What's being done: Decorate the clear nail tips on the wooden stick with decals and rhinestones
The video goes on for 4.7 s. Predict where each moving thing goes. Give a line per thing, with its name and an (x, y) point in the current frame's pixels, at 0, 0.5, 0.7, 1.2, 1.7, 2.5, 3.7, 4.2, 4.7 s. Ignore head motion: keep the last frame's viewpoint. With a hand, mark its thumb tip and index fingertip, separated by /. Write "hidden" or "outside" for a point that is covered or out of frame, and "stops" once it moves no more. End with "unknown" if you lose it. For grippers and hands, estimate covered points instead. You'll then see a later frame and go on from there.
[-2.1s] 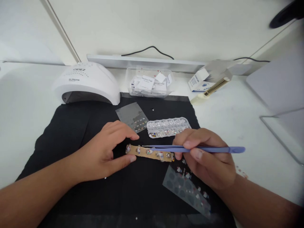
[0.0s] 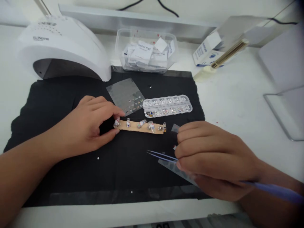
blue tweezers: (223, 177) (222, 176) (222, 175) (221, 177) (221, 177) hidden (203, 178) (198, 175) (198, 176)
wooden stick with clear nail tips: (140, 127) (140, 127) (140, 127) (140, 127) (140, 127) (140, 127) (151, 130) stops
left hand: (117, 126)/(124, 118) (117, 127)/(125, 119) (117, 126)/(124, 118) (117, 126)/(124, 118) (117, 125)/(124, 117) (117, 125)/(124, 118) (122, 136)/(132, 123) (120, 140)/(128, 136) (120, 140)/(129, 140)

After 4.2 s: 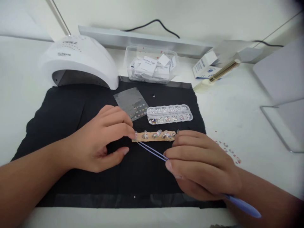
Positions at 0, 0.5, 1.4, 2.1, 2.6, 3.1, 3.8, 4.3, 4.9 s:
left hand: (126, 144)/(134, 141) (126, 144)/(134, 145) (126, 141)/(132, 139) (124, 139)/(129, 137) (125, 137)/(130, 134) (126, 138)/(131, 134) (126, 138)/(131, 137) (126, 138)/(131, 137) (127, 134)/(136, 126)

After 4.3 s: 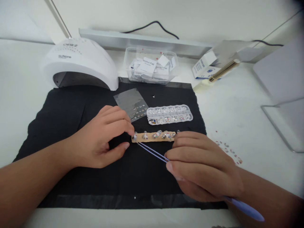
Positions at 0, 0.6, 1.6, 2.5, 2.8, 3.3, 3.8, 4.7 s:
blue tweezers: (200, 181) (196, 178) (191, 177) (190, 178) (192, 178) (193, 179) (207, 156) (206, 152)
left hand: (126, 139)/(131, 138) (127, 135)/(136, 127) (126, 133)/(134, 125) (127, 134)/(134, 126) (126, 134)/(134, 127) (126, 134)/(134, 127) (125, 135)/(133, 128) (140, 151)/(140, 147)
right hand: (175, 160)/(171, 171) (176, 161)/(170, 173) (171, 163)/(167, 171) (171, 165)/(168, 172) (171, 163)/(167, 171) (171, 165)/(168, 174) (187, 154)/(181, 158) (203, 150)/(196, 149)

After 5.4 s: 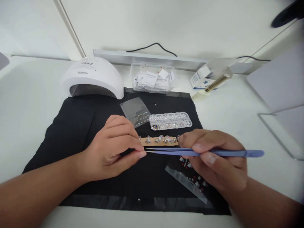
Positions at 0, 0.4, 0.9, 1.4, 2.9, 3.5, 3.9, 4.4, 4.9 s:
blue tweezers: (204, 152) (216, 183) (207, 194) (203, 196) (198, 199) (199, 179) (195, 178) (194, 177) (200, 179)
left hand: (143, 149)/(141, 152) (143, 151)/(144, 153) (138, 149)/(140, 155) (138, 147)/(139, 155) (134, 146)/(136, 154) (128, 139)/(131, 141) (132, 142)/(134, 144) stops
right hand: (202, 155)/(195, 152) (197, 173)/(196, 182) (190, 180)/(191, 191) (185, 187)/(185, 199) (180, 193)/(182, 199) (175, 165)/(174, 170) (171, 164)/(171, 170) (173, 164)/(171, 169) (179, 167)/(173, 168)

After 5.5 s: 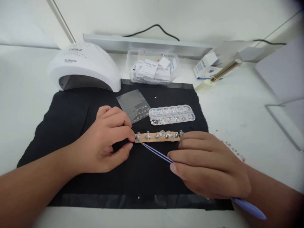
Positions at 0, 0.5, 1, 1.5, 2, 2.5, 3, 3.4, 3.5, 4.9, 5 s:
blue tweezers: (202, 181) (202, 180) (201, 180) (210, 182) (235, 170) (229, 128) (224, 131) (222, 132) stops
left hand: (129, 139)/(132, 143) (129, 140)/(132, 143) (129, 140)/(132, 142) (129, 140)/(132, 142) (129, 141)/(137, 144) (130, 141)/(139, 143) (130, 140)/(137, 144) (128, 141)/(136, 143) (128, 142)/(136, 143) (131, 140)/(133, 139) (131, 139)/(134, 142)
right hand: (176, 164)/(174, 167) (176, 165)/(174, 168) (176, 165)/(173, 170) (182, 166)/(179, 169) (199, 155)/(195, 160) (210, 124)/(211, 120) (203, 127)/(202, 122) (201, 128)/(200, 123) (200, 129)/(200, 123) (199, 130)/(198, 125) (200, 130)/(198, 124)

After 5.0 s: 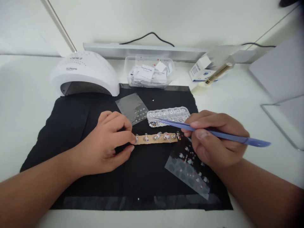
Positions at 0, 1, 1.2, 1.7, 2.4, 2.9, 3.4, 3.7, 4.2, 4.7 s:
blue tweezers: (212, 132) (212, 133) (212, 133) (213, 133) (213, 132) (211, 132) (212, 132) (213, 132) (212, 126) (212, 119)
left hand: (130, 142)/(133, 144) (131, 142)/(134, 146) (132, 141)/(134, 146) (129, 142)/(133, 146) (129, 141)/(133, 146) (129, 141)/(133, 146) (128, 142)/(131, 146) (128, 141)/(130, 146) (126, 134)/(123, 139) (129, 142)/(132, 134)
right hand: (194, 131)/(192, 126) (192, 131)/(192, 125) (192, 131)/(192, 126) (193, 131)/(191, 126) (194, 131)/(191, 125) (191, 130)/(190, 125) (192, 129)/(191, 124) (193, 129)/(191, 124) (197, 121)/(197, 120) (202, 114)/(199, 112)

